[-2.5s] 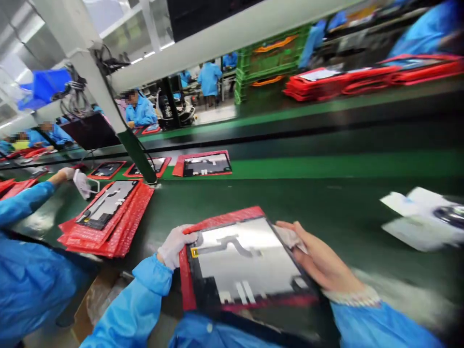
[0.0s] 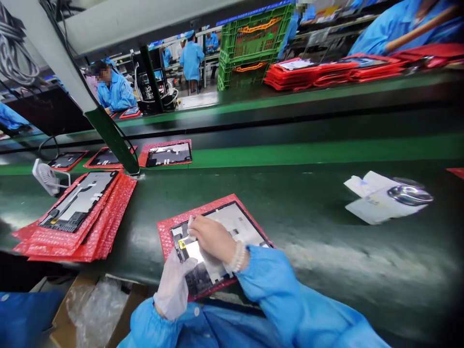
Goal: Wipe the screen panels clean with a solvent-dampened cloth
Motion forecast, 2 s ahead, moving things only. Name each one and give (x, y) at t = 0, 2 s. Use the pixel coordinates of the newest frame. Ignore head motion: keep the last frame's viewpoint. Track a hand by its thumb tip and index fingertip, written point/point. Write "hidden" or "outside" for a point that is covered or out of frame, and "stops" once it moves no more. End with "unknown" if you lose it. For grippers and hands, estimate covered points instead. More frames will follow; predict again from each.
white wiping cloth: (192, 225) (254, 225)
screen panel with silver back: (216, 247) (202, 249)
left hand: (198, 254)/(192, 234) (181, 275)/(187, 258)
right hand: (195, 227)/(192, 235) (255, 233)/(252, 235)

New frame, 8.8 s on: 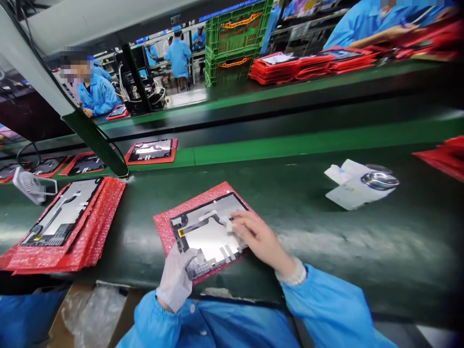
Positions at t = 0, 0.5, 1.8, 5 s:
white wiping cloth: (231, 226) (210, 223) (198, 210) (287, 215)
screen panel with silver back: (212, 235) (215, 234) hidden (208, 216)
left hand: (200, 251)/(201, 244) (194, 262)/(204, 251) unknown
right hand: (236, 225)/(231, 226) (208, 236)/(201, 234) (203, 215)/(201, 221) (289, 207)/(283, 209)

